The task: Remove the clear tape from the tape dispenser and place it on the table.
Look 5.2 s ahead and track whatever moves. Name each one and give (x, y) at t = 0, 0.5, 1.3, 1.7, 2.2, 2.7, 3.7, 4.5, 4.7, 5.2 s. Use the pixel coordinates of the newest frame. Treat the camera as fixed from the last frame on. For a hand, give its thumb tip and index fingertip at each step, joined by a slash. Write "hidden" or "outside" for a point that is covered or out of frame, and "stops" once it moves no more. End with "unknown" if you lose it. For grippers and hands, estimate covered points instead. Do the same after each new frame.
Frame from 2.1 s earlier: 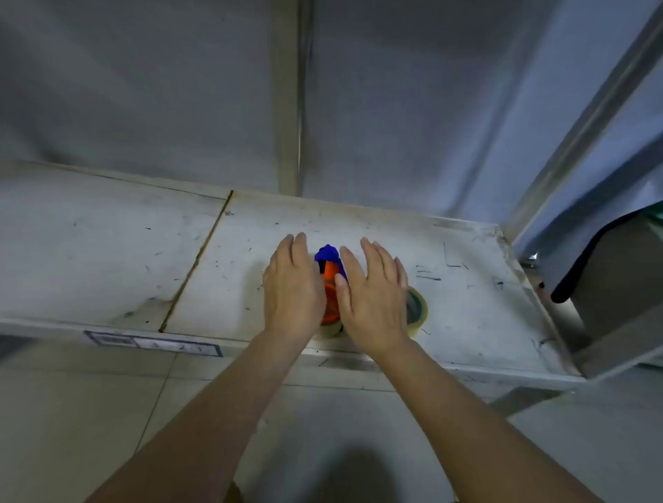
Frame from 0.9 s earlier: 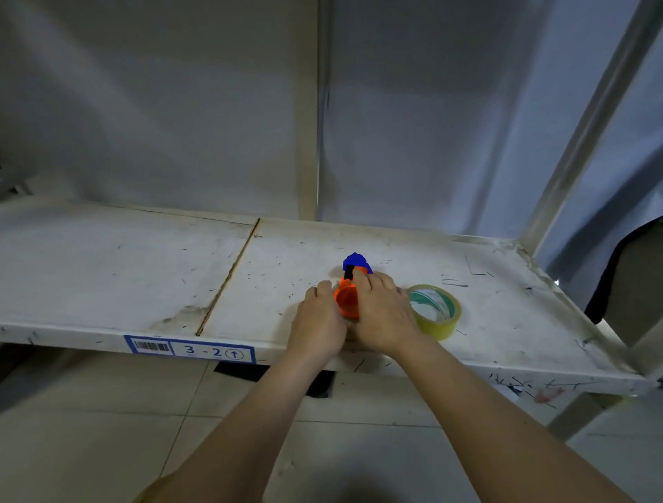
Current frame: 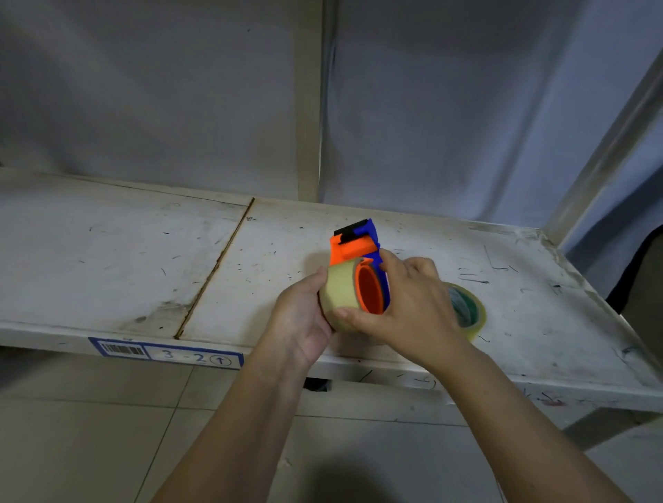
orange and blue tape dispenser: (359, 264) (366, 261) (360, 243) (359, 260) (368, 242) (357, 239) (373, 246) (334, 260) (316, 256) (353, 284)
clear pale tape roll: (350, 292) (355, 294) (358, 284) (348, 302) (364, 278) (350, 281) (366, 289) (361, 288) (394, 257) (529, 289)
left hand: (328, 267)/(356, 269) (329, 255)/(358, 263) (328, 260)/(350, 262) (324, 273)/(340, 274) (326, 257)/(353, 258) (321, 263)/(340, 268) (331, 269)/(346, 270) (298, 274)/(315, 276) (271, 274)/(290, 271) (305, 290)/(321, 287)
right hand: (335, 308)/(367, 262) (344, 312)/(361, 256) (344, 291)/(370, 253) (346, 346)/(349, 259) (350, 321)/(371, 233) (340, 319)/(358, 226) (374, 264)/(366, 259) (353, 321)/(351, 242) (381, 264)/(405, 200) (504, 277)/(560, 274)

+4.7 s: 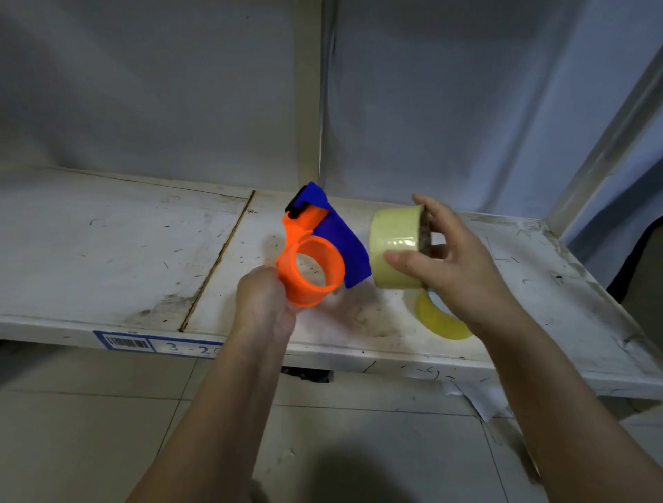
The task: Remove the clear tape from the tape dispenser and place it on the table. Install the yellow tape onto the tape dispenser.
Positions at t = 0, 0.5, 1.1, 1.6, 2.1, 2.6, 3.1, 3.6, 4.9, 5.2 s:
orange and blue tape dispenser: (319, 247) (358, 275) (354, 279) (357, 288) (357, 288) (357, 288) (357, 288) (327, 300) (336, 274) (332, 275)
clear pale tape roll: (400, 247) (530, 278) (527, 306) stops
yellow tape roll: (443, 313) (443, 313) (443, 313) (417, 272) (388, 262) (382, 265) (390, 264) (327, 268) (318, 324) (315, 326)
left hand: (274, 266)/(293, 263) (308, 281)/(324, 279) (306, 271)/(304, 273) (321, 254)/(311, 244) (350, 238)/(358, 245) (351, 239)/(359, 244) (363, 223)/(372, 233) (280, 267)/(302, 280) (322, 285)/(294, 278) (319, 291)/(292, 280)
right hand: (386, 255)/(409, 190) (506, 267)/(562, 264) (444, 269)/(457, 265) (411, 285)/(414, 282) (389, 286)/(389, 283) (382, 289)/(383, 288) (391, 282)/(389, 281) (324, 290)/(323, 280) (313, 311)/(342, 260) (308, 313)/(337, 253)

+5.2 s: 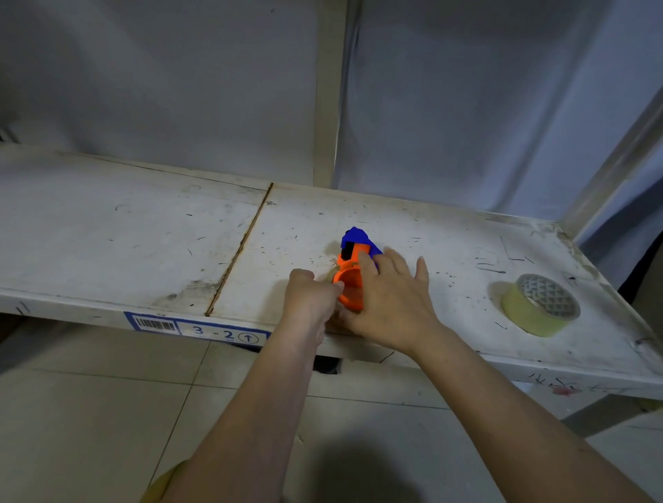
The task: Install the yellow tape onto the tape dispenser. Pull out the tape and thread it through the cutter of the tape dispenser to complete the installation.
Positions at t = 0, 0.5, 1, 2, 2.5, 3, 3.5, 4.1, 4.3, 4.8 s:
orange and blue tape dispenser: (354, 268) (365, 262) (409, 252) (418, 316) (413, 308) (427, 301) (437, 301) (432, 304) stops
yellow tape roll: (338, 315) (353, 293) (389, 269) (403, 284) (403, 286) (406, 296) (426, 295) (416, 296) (413, 296) (410, 298)
left hand: (342, 282)/(314, 271) (329, 267)/(339, 280) (403, 260)/(396, 251) (445, 287)/(408, 258) (418, 302)/(390, 260) (409, 299)/(391, 260) (449, 314)/(413, 278) (432, 308)/(415, 277) stops
right hand: (332, 302)/(360, 246) (346, 287)/(390, 240) (383, 273)/(407, 242) (421, 250)/(421, 265) (415, 259)/(416, 271) (441, 274)/(445, 286) (449, 279)/(452, 289) (460, 289)/(464, 288) (474, 286)/(471, 289) (477, 283)/(472, 289)

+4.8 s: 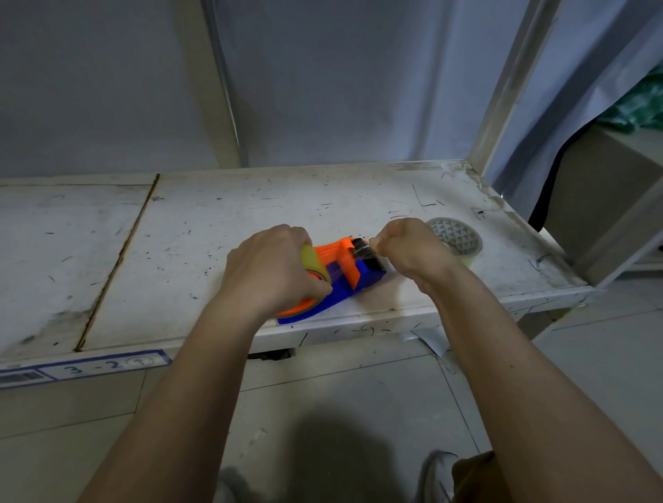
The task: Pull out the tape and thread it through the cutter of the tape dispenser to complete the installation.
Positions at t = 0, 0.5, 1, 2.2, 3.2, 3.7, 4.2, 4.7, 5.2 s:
orange and blue tape dispenser: (334, 276) (317, 272) (285, 275) (293, 280) (265, 265) (261, 260) (263, 257) (272, 256) (301, 216)
yellow tape roll: (313, 273) (287, 273) (263, 271) (207, 275) (240, 297) (249, 294) (248, 292) (258, 292) (294, 253)
left hand: (329, 283)/(311, 244) (319, 281)/(297, 242) (303, 296)/(279, 228) (330, 279)/(310, 238) (307, 243)/(289, 216) (280, 224)/(274, 204) (288, 217)/(278, 199) (303, 209)/(283, 196) (294, 188)/(258, 183)
right hand: (379, 241)/(379, 247) (389, 240)/(389, 242) (357, 235)/(364, 240) (371, 245)/(365, 249) (368, 226)/(369, 220) (307, 262)/(297, 259) (291, 296)/(287, 245) (273, 274)/(294, 262) (311, 227)/(332, 235)

